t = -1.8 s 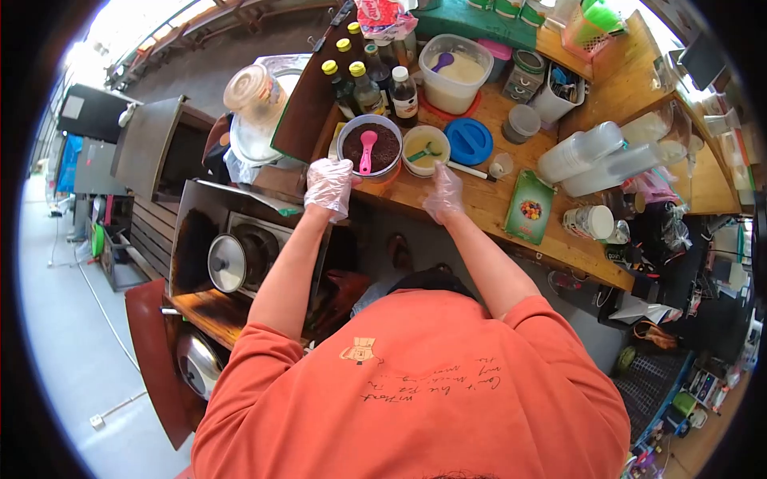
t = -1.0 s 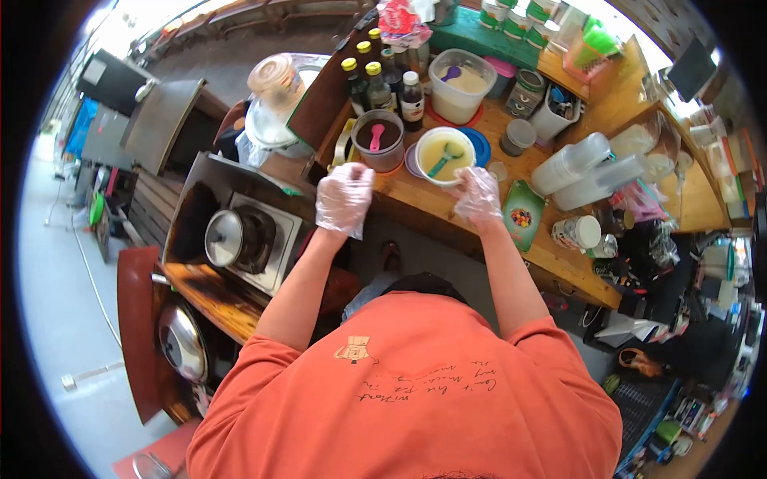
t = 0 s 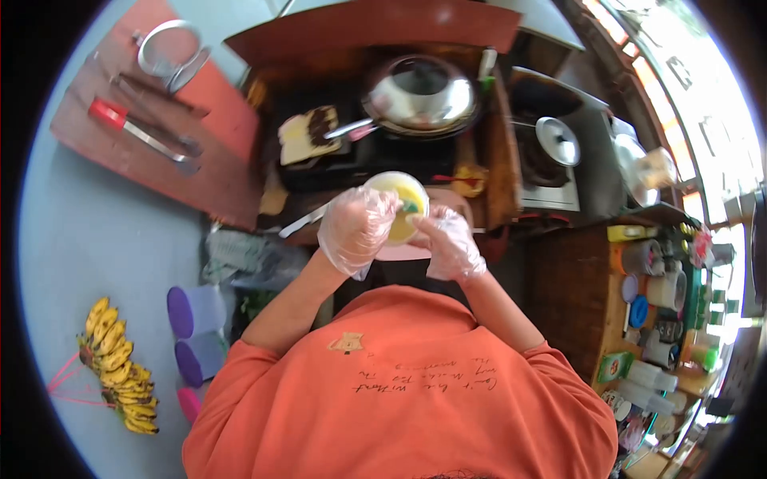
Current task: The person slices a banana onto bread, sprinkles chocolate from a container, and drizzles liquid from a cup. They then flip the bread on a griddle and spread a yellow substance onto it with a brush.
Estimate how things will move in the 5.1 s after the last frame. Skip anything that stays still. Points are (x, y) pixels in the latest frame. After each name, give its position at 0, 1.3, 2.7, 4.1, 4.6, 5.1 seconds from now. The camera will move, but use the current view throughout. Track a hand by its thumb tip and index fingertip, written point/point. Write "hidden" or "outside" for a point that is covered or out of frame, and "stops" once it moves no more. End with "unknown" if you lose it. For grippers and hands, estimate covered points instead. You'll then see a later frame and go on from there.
plastic cup of pale yellow liquid: (398, 206) (301, 140) (356, 196) (369, 207) stops
green plastic spoon: (406, 207) (283, 117) (289, 90) (292, 100) (292, 106) (295, 111)
left hand: (393, 204)/(395, 204) (261, 109)/(266, 115) (274, 80)/(271, 82) (279, 89)/(277, 92) (280, 95)/(278, 95) (284, 101)/(281, 103)
right hand: (414, 215)/(421, 215) (310, 133)/(310, 142) (371, 197)/(371, 202) (384, 210)/(384, 217) (385, 212)/(383, 219) (384, 210)/(377, 218)

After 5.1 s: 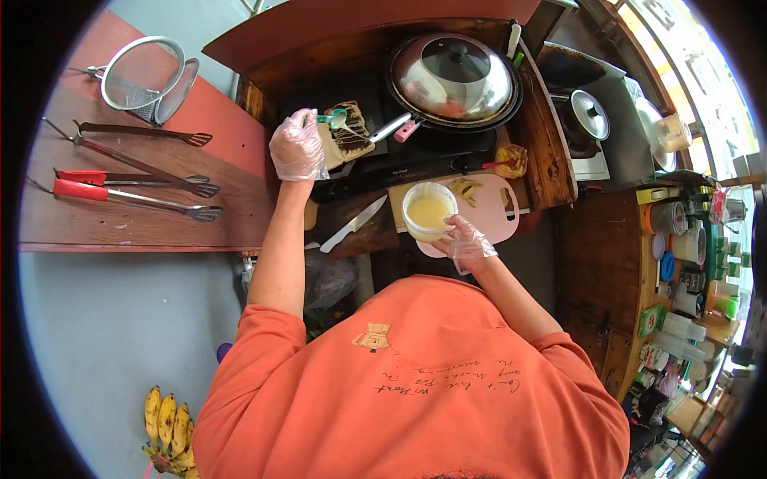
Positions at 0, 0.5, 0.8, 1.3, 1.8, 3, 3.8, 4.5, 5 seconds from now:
green plastic spoon: (331, 119) (340, 124) (322, 119) (315, 84) (331, 99) (314, 89) (291, 127) (289, 116) (296, 130)
left hand: (315, 108)/(310, 110) (322, 114)/(319, 115) (306, 110)/(303, 111) (303, 75)/(299, 75) (319, 96)/(318, 95) (303, 86)/(302, 92) (278, 134)/(281, 130) (278, 119)/(280, 117) (278, 128)/(278, 131)
right hand: (449, 214)/(437, 221) (446, 216)/(438, 223) (449, 217)/(438, 224) (454, 222)/(444, 226) (456, 220)/(447, 229) (439, 224)/(429, 231) stops

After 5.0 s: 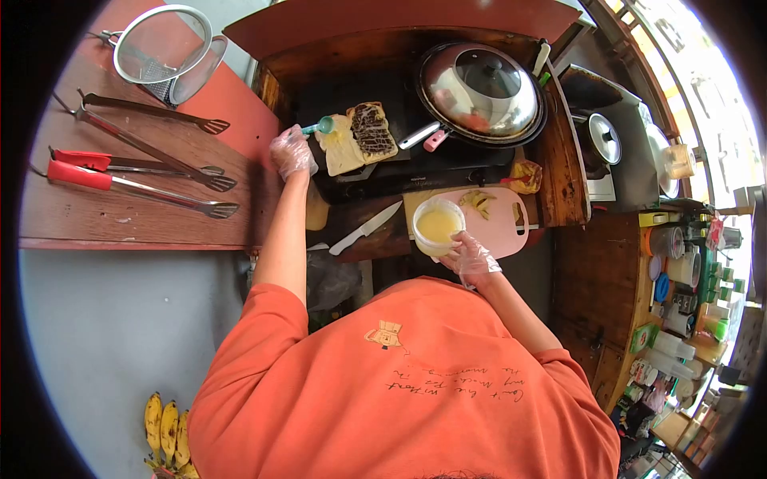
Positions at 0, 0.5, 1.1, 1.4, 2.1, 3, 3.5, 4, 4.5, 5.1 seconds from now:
plastic cup of pale yellow liquid: (439, 225) (439, 228) (426, 209) (465, 227) (500, 219) (505, 226) stops
green plastic spoon: (318, 127) (311, 126) (420, 220) (463, 228) (498, 220) (502, 227) stops
red-handled metal tongs: (137, 178) (137, 178) (137, 178) (137, 178) (128, 213) (337, 224) (340, 224) (338, 224) (344, 208) (367, 193)
plain buttered bread slice: (339, 145) (339, 145) (339, 145) (339, 145) (339, 145) (339, 145) (339, 145) (339, 145) (340, 142) (369, 126)
left hand: (299, 122)/(298, 125) (305, 120)/(302, 125) (421, 220)/(412, 205) (192, 191)/(186, 159) (109, 216)/(110, 215) (341, 237)/(345, 236) (342, 229)/(341, 226) (341, 226)/(349, 229) (349, 216)/(336, 213) (378, 212)/(361, 199)
right hand: (456, 232)/(446, 237) (458, 232)/(446, 240) (443, 218)/(434, 217) (483, 228)/(480, 228) (498, 237)/(500, 228) (518, 254)/(515, 254) (528, 272)/(525, 266) (544, 282)/(541, 276) (553, 284)/(552, 278) (559, 287)/(560, 282)

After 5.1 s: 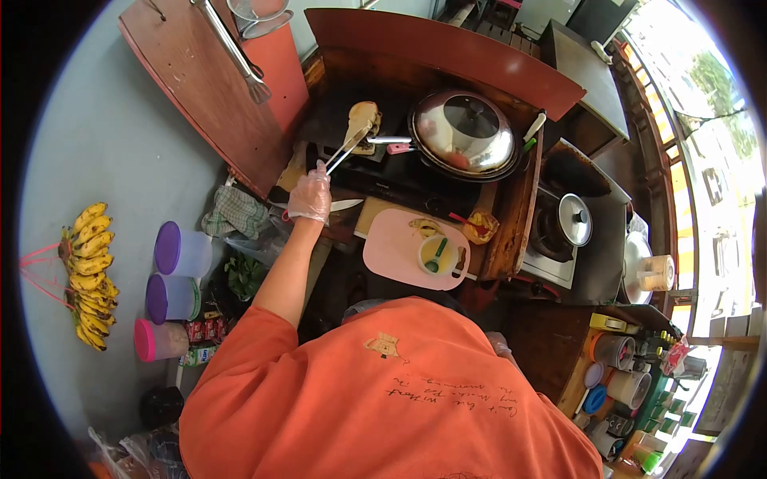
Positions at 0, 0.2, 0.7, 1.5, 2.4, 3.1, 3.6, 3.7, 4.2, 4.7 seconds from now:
red-handled metal tongs: (331, 165) (332, 161) (325, 164) (225, 46) (187, 76) stops
red basting brush: (465, 222) (465, 222) (465, 222) (465, 222) (465, 222) (485, 224) (487, 228) (487, 230) (486, 231) (485, 224)
left hand: (327, 176)/(320, 161) (323, 171)/(320, 158) (317, 166)/(317, 149) (183, 47)/(189, 40) (302, 146)/(308, 139) (472, 219)/(473, 217) (483, 240)/(483, 240) (485, 237)/(483, 236) (485, 229)/(484, 229) (477, 224)/(476, 228)
right hand: (475, 344)/(480, 342) (474, 345)/(479, 343) (467, 338)/(470, 335) (447, 317)/(446, 316) (427, 306)/(427, 307) (469, 245)/(484, 245) (475, 234)/(489, 228) (476, 233)/(491, 228) (483, 232)/(491, 224) (468, 233)/(481, 223)

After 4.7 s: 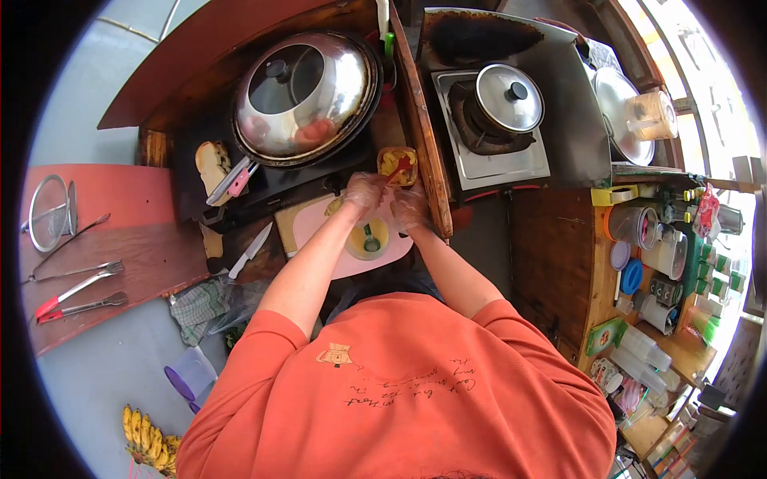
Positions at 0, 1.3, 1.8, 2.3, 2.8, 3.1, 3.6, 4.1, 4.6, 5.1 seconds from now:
red basting brush: (395, 171) (184, 190) (178, 184) (190, 174) (189, 181) (193, 190) (190, 188) (191, 187) (198, 189) (194, 214)
left hand: (387, 177)/(389, 180) (181, 211)/(181, 202) (170, 199)/(175, 186) (177, 189)/(182, 182) (177, 191)/(185, 181) (178, 207)/(186, 195) (179, 206)/(186, 196) (177, 203)/(184, 192) (190, 206)/(195, 198) (187, 229)/(188, 222)
right hand: (386, 188)/(394, 168) (212, 251)/(207, 228) (217, 198)/(223, 180) (215, 198)/(220, 180) (217, 198)/(226, 177) (220, 195)/(227, 178) (224, 191)/(232, 183) (229, 198)/(235, 189) (245, 222)/(249, 215) (260, 232)/(266, 226)

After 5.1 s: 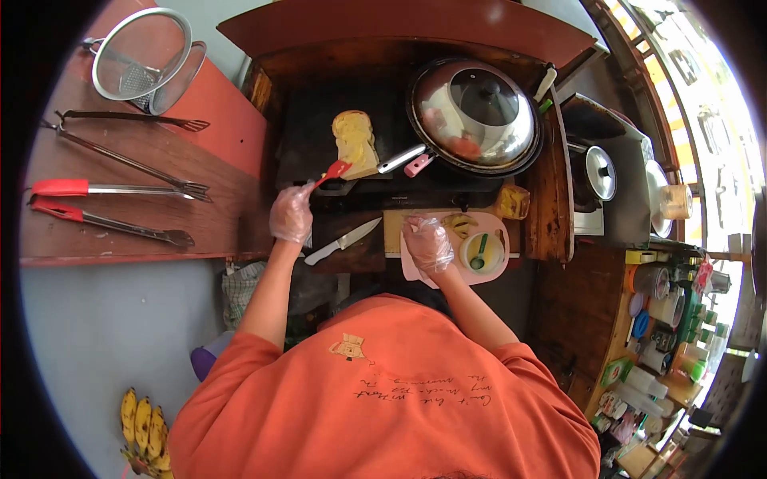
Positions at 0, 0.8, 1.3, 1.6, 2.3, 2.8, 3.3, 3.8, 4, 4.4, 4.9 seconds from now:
red basting brush: (328, 176) (354, 196) (519, 210) (518, 210) (514, 209) (511, 208) (508, 207) (505, 208) (449, 242) (317, 173) (321, 162)
left hand: (310, 189)/(315, 182) (342, 221)/(343, 209) (515, 206)/(509, 207) (507, 209)/(507, 203) (508, 209)/(507, 210) (518, 213)/(514, 200) (507, 211)/(503, 213) (495, 212)/(496, 207) (431, 264)/(433, 256) (293, 189)/(299, 177) (295, 179)/(306, 167)
right hand: (406, 221)/(409, 218) (479, 260)/(477, 255) (515, 243)/(519, 231) (511, 220)/(523, 208) (497, 219)/(508, 210) (510, 218)/(521, 208) (508, 216)/(520, 209) (510, 221)/(516, 210) (505, 245)/(510, 226) (515, 261)/(524, 248) (477, 294)/(486, 286)

